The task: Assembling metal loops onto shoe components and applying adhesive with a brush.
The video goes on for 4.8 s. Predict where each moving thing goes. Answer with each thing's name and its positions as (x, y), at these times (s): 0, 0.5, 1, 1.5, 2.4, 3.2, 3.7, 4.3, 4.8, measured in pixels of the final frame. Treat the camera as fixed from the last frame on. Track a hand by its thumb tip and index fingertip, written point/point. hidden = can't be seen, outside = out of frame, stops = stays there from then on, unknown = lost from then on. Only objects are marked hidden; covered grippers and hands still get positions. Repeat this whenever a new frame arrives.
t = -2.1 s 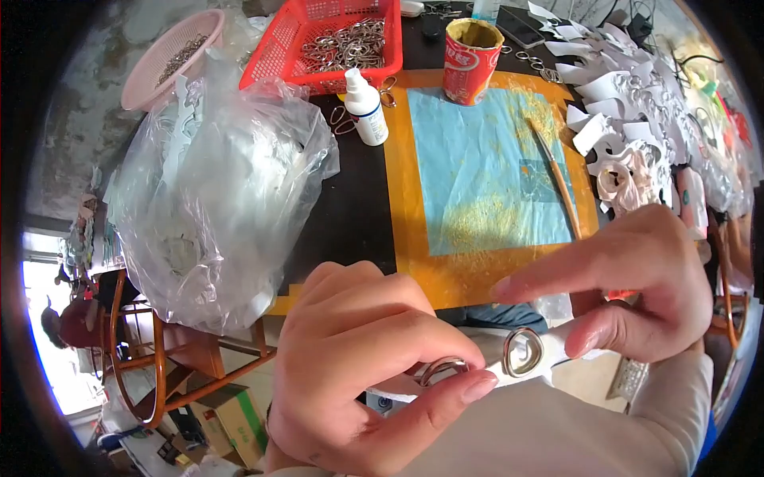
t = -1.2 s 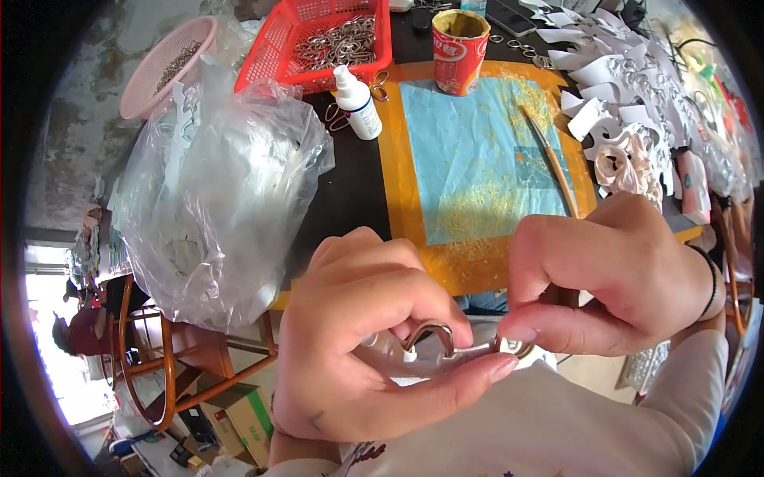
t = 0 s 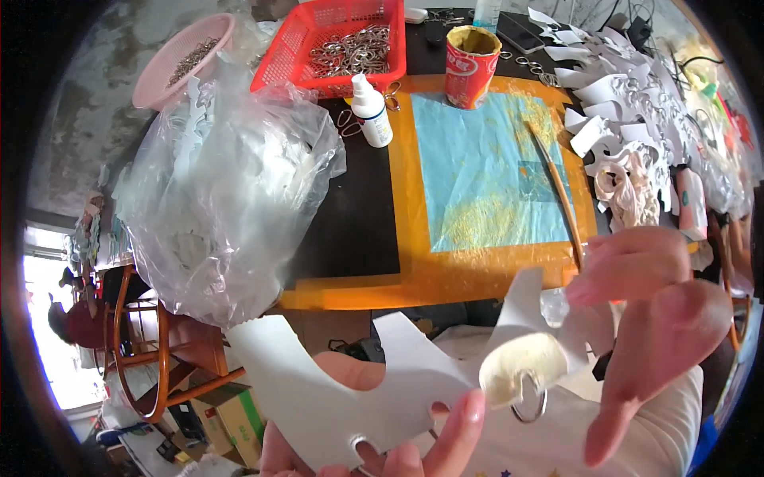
white shoe upper piece with metal loops: (418, 379) (431, 356) (459, 286) (483, 277) (475, 270) (475, 252) (471, 255) (473, 251) (478, 250)
left hand: (442, 381)/(474, 401) (450, 352)/(477, 379) (473, 321)/(466, 311) (488, 280)/(487, 244) (488, 243)/(485, 240) (471, 218)/(475, 227) (470, 215)/(470, 221) stops
right hand: (541, 453)/(666, 282) (548, 341)/(572, 246) (527, 311)/(573, 232) (525, 272)/(551, 222) (507, 241)/(498, 228) (508, 242)/(507, 233) (486, 239)/(490, 222) (493, 238)/(497, 227) (492, 240)/(488, 218)

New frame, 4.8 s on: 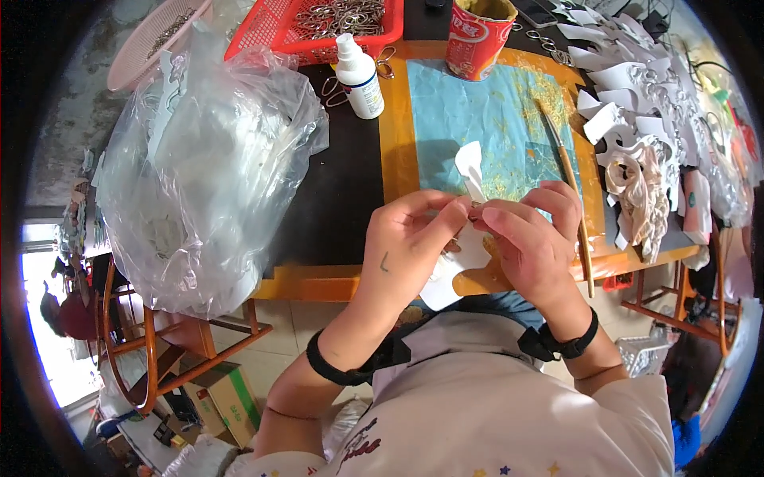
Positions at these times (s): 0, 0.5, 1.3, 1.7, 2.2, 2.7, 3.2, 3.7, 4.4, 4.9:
white shoe upper piece with metal loops: (469, 244) (477, 242) (495, 233) (498, 235) (497, 235) (489, 230) (489, 234) (489, 238) (478, 229) (494, 223)
left hand: (462, 204)/(465, 209) (465, 199)/(459, 209) (478, 171)/(485, 186) (479, 171)/(484, 189) (497, 204)/(472, 176) (486, 214)/(469, 188) (481, 219)/(470, 197) (475, 200)/(469, 208) (463, 211)/(463, 200) (479, 210)/(482, 202)
right hand: (485, 232)/(484, 211) (505, 224)/(495, 212) (524, 212)/(508, 199) (514, 223)/(504, 213) (501, 224)/(522, 209) (503, 210)/(512, 196) (507, 206)/(503, 199) (491, 211)/(500, 204) (481, 211)/(493, 192) (498, 193)/(508, 187)

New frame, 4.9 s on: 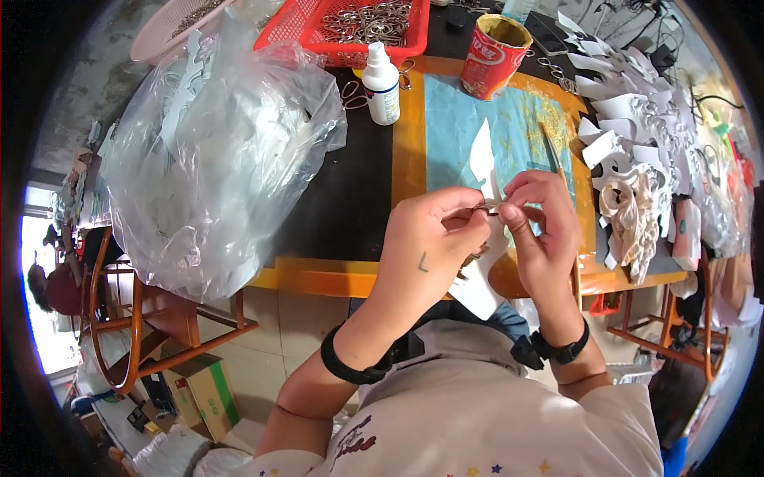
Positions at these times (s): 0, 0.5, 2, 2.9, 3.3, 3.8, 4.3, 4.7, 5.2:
white shoe upper piece with metal loops: (494, 233) (484, 235) (478, 214) (484, 218) (496, 231) (462, 251) (440, 253) (436, 251) (434, 248)
left hand: (481, 219)/(484, 212) (469, 217)/(472, 203) (475, 204)/(463, 205) (473, 184)/(468, 184) (495, 220)/(478, 217) (472, 217)/(462, 204) (447, 280)/(447, 267) (452, 277)/(447, 269) (453, 274)/(454, 271)
right hand: (500, 205)/(510, 199) (485, 206)/(498, 199) (461, 220)/(458, 195) (487, 207)/(478, 221) (526, 259)/(564, 173) (487, 272)/(467, 283) (482, 292)/(446, 306) (475, 290)/(484, 268) (460, 288)/(466, 256)

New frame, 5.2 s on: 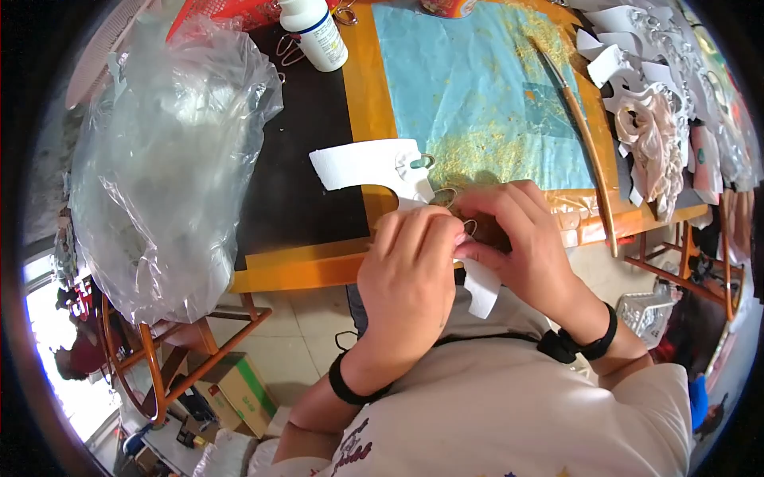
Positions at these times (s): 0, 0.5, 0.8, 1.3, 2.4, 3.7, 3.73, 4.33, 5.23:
white shoe upper piece with metal loops: (423, 207) (421, 205) (421, 200) (423, 209) (442, 246) (402, 132) (410, 110) outside hidden
left hand: (452, 236)/(452, 232) (445, 229)/(442, 227) (445, 231)/(433, 213) (430, 230)/(406, 191) (431, 228)/(437, 217) (421, 95)/(382, 124) (415, 76)/(376, 113) outside unknown
right hand: (463, 250)/(465, 211) (466, 250)/(476, 220) (468, 252)/(479, 224) (480, 232)/(509, 192) (463, 244)/(483, 221) (462, 132)/(453, 49) (470, 93)/outside outside unknown

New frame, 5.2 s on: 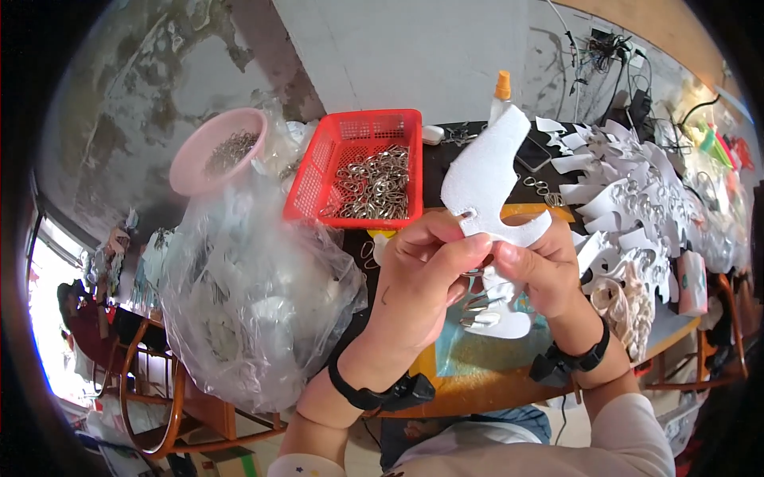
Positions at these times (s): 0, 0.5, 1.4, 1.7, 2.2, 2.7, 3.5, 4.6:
white shoe upper piece with metal loops: (492, 244) (481, 242) (475, 238) (496, 216) (497, 202) (496, 208) (486, 217) (488, 218)
left hand: (476, 238)/(460, 249) (466, 220)/(456, 237) (475, 219)/(461, 222) (488, 236)/(467, 220) (473, 237)/(457, 219) (482, 248)/(467, 237) (462, 241)/(451, 230) (460, 232)/(451, 236)
right hand: (499, 250)/(470, 240) (480, 232)/(476, 262) (449, 261)/(455, 252) (479, 199)/(469, 199) (478, 225)/(478, 205) (492, 216)/(480, 205) (478, 208)/(472, 196) (508, 167)/(480, 172)

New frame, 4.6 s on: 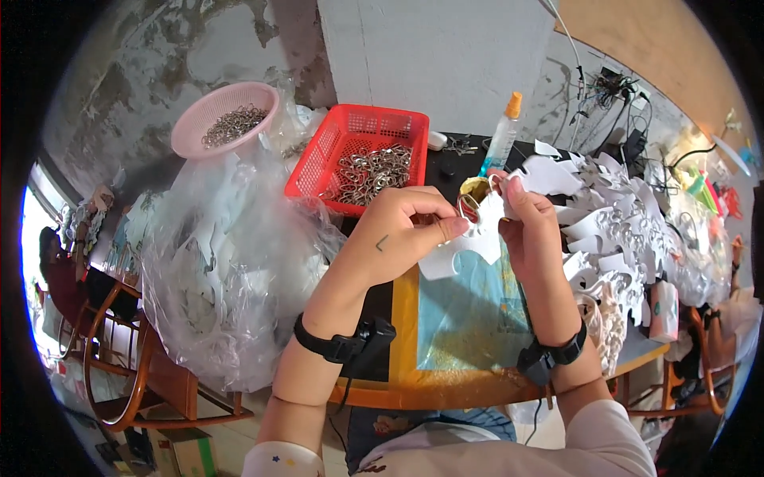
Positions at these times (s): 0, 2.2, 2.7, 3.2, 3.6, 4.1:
white shoe upper piece with metal loops: (487, 222) (442, 349) stops
wooden-handled glue brush: hidden (585, 295) (626, 296) (550, 166) (538, 149) (573, 164)
left hand: (464, 228)/(454, 232) (435, 411)/(416, 346) (442, 409)/(431, 348) (461, 408)/(458, 365) stops
right hand: (514, 178)/(487, 179) (594, 315)/(587, 304) (660, 274)/(638, 266) (547, 159)/(540, 166) (537, 147)/(532, 157) (596, 140)/(580, 152)

